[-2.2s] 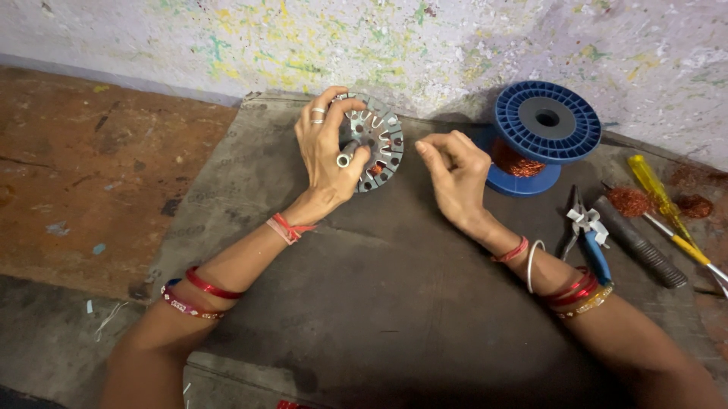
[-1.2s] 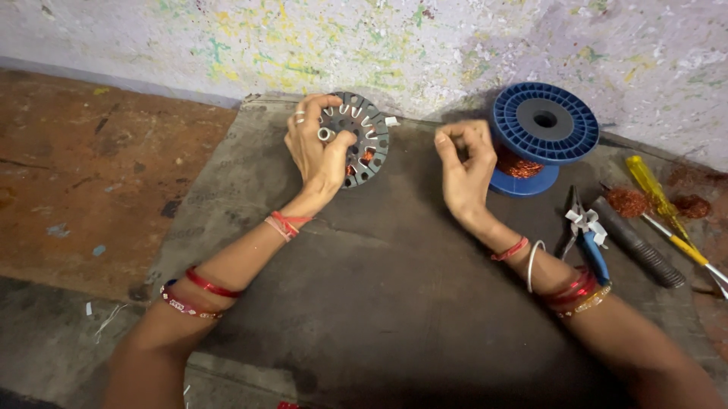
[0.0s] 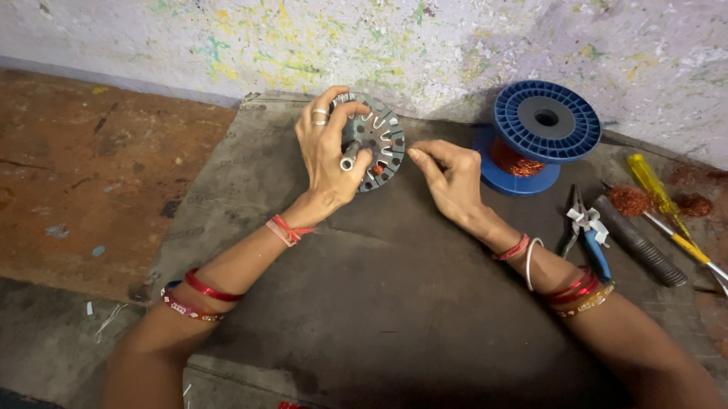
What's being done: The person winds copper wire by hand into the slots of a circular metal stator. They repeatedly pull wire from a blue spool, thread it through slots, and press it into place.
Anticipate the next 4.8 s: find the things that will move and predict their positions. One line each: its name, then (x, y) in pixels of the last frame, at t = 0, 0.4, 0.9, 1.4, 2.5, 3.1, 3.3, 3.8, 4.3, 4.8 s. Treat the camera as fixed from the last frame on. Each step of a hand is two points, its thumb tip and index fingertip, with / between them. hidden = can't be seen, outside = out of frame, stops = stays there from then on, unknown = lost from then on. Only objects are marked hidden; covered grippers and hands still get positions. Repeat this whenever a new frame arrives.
round slotted metal stator: (363, 143) (358, 141) (360, 143) (368, 145) (349, 137) (360, 140) (363, 141) (369, 144) (345, 134) (354, 136)
thin copper wire strand: (408, 150) (410, 148) (429, 136) (442, 125) hidden (407, 146) (411, 145) (433, 130) (439, 127) (369, 203)
left hand: (366, 149)/(362, 113) (360, 147)/(354, 110) (363, 149)/(357, 113) (370, 158)/(369, 121) (356, 140)/(343, 109) (363, 146)/(358, 113) (366, 150)/(363, 117) (372, 158)/(374, 123) (352, 116)/(336, 102) (385, 149)/(361, 107)
right hand: (414, 152)/(414, 146) (417, 152)/(417, 147) (438, 136)/(434, 137) (452, 126)/(446, 133) (388, 213)/(357, 205) (412, 152)/(413, 144) (417, 149)/(419, 144) (445, 129)/(444, 132) (446, 127)/(443, 132) (388, 225)/(379, 212)

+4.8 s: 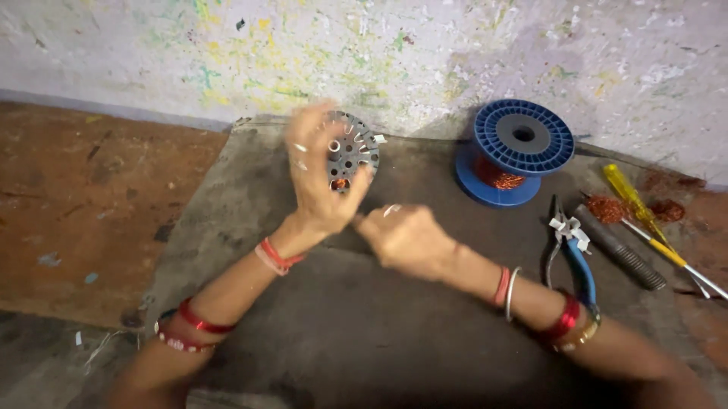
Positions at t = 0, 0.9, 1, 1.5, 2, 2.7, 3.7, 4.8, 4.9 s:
blue spool of copper wire: (512, 153) (512, 153) (512, 153) (512, 153) (512, 153) (516, 147) (515, 145) (524, 150) (526, 147)
thin copper wire strand: (354, 217) (431, 258) (433, 242) (423, 222) (414, 202) (432, 193) (429, 206) (440, 209) (439, 209)
left hand: (366, 165)/(340, 126) (422, 257)/(427, 258) (425, 235)/(426, 244) (393, 168)/(410, 205) (401, 202)/(408, 208) (402, 204)/(408, 215) (412, 216)/(418, 225) (417, 218)/(423, 218) (417, 218)/(421, 218)
right hand: (374, 238)/(364, 225) (512, 118)/(526, 108) (492, 140)/(497, 125) (404, 250)/(401, 249) (400, 187)/(405, 177) (553, 166)/(517, 112) (465, 140)/(495, 72) (483, 138)/(529, 92) (484, 143)/(517, 91)

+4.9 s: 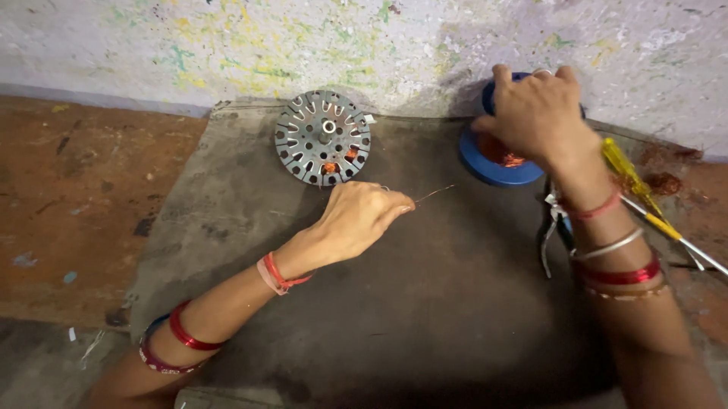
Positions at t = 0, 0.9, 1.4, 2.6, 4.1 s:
thin copper wire strand: (427, 197) (433, 198) (440, 183) hidden hidden
left hand: (404, 207)/(408, 207) (405, 210)/(413, 201) (397, 201)/(416, 182) (400, 211)/(418, 188) (333, 136)/(322, 92)
right hand: (472, 126)/(506, 70) (511, 146)/(530, 81) (516, 144)/(527, 77) (499, 140)/(524, 85) (519, 160)/(516, 100)

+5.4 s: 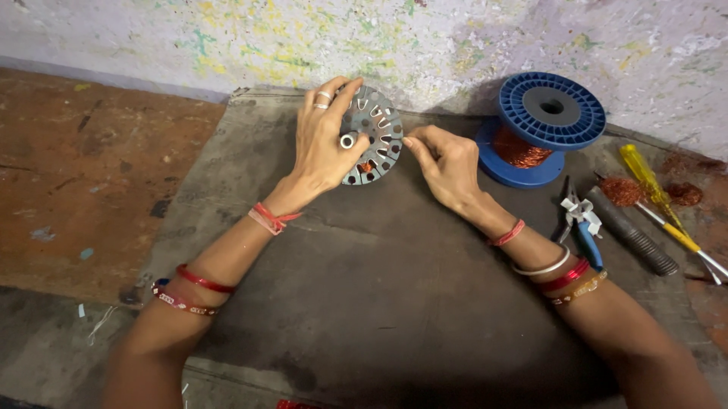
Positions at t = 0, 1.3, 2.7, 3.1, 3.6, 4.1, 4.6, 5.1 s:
round slotted metal stator: (359, 135) (340, 129) (358, 133) (354, 132) (357, 133) (338, 125) (340, 125) (353, 127)
thin copper wire strand: (403, 139) (407, 137) (414, 127) (409, 135) (425, 126) (432, 120) (423, 124) (416, 128)
left hand: (361, 137)/(359, 80) (343, 121)/(321, 88) (362, 141)/(356, 98) (360, 138)/(347, 95) (361, 141)/(351, 100) (347, 106)/(325, 90) (352, 112)/(329, 92) (366, 132)/(347, 97)
right hand: (408, 140)/(413, 136) (415, 137)/(419, 132) (421, 130)/(424, 130) (418, 136)/(421, 142) (432, 127)/(434, 132) (439, 121)/(441, 128) (396, 174)/(368, 157) (404, 144)/(407, 128)

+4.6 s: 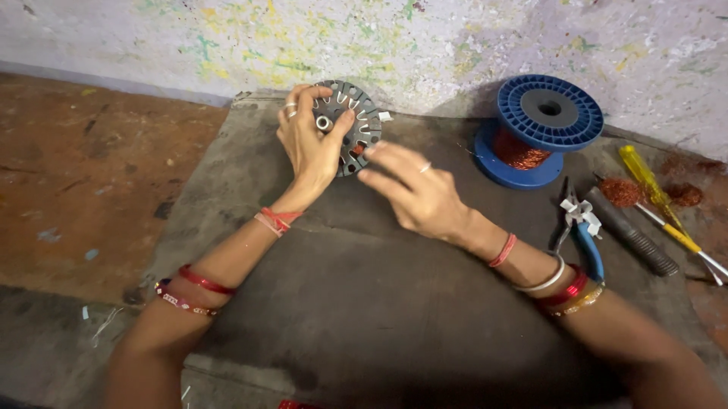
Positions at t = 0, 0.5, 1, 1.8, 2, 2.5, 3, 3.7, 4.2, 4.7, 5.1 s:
round slotted metal stator: (340, 128) (352, 130) (360, 132) (350, 129) (346, 128) (346, 130) (349, 130) (355, 131) (359, 132) stops
thin copper wire strand: (423, 127) (415, 131) (407, 135) (405, 141) (403, 143) (415, 133) hidden hidden (404, 144) (412, 136) (417, 134)
left hand: (352, 116)/(329, 97) (366, 136)/(347, 101) (374, 140)/(358, 103) (359, 115)/(343, 97) (352, 110)/(338, 97) (350, 119)/(336, 98) (351, 120)/(339, 99) (359, 138)/(352, 105) (365, 148)/(361, 110) (368, 152)/(365, 114) (368, 154)/(366, 115)
right hand: (396, 176)/(367, 159) (403, 147)/(406, 131) (415, 136)/(418, 136) (413, 142)/(418, 142) (410, 146)/(415, 144) (423, 135)/(425, 136) (432, 140)/(456, 100) (412, 147)/(411, 120) (412, 145)/(418, 132) (418, 137)/(427, 134) (422, 136)/(432, 136)

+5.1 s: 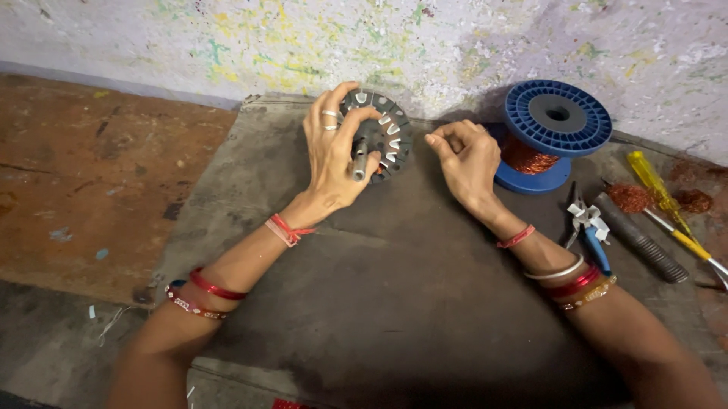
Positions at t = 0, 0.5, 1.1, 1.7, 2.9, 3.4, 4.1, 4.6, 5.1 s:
round slotted metal stator: (369, 136) (346, 129) (351, 128) (350, 128) (367, 133) (360, 131) (345, 127) stops
thin copper wire strand: (423, 136) (410, 146) (442, 122) hidden (417, 136) (420, 136) (430, 133) (425, 139) (426, 137)
left hand: (375, 156)/(373, 117) (350, 128)/(332, 98) (353, 128)/(337, 100) (353, 130)/(339, 100) (373, 151)/(365, 114) (366, 143)/(355, 107) (348, 125)/(328, 98) (360, 117)/(323, 77) (357, 119)/(316, 77)
right hand: (429, 139)/(439, 139) (420, 149)/(428, 148) (446, 128)/(453, 115) (397, 204)/(361, 188) (427, 138)/(431, 138) (432, 136)/(436, 139) stops

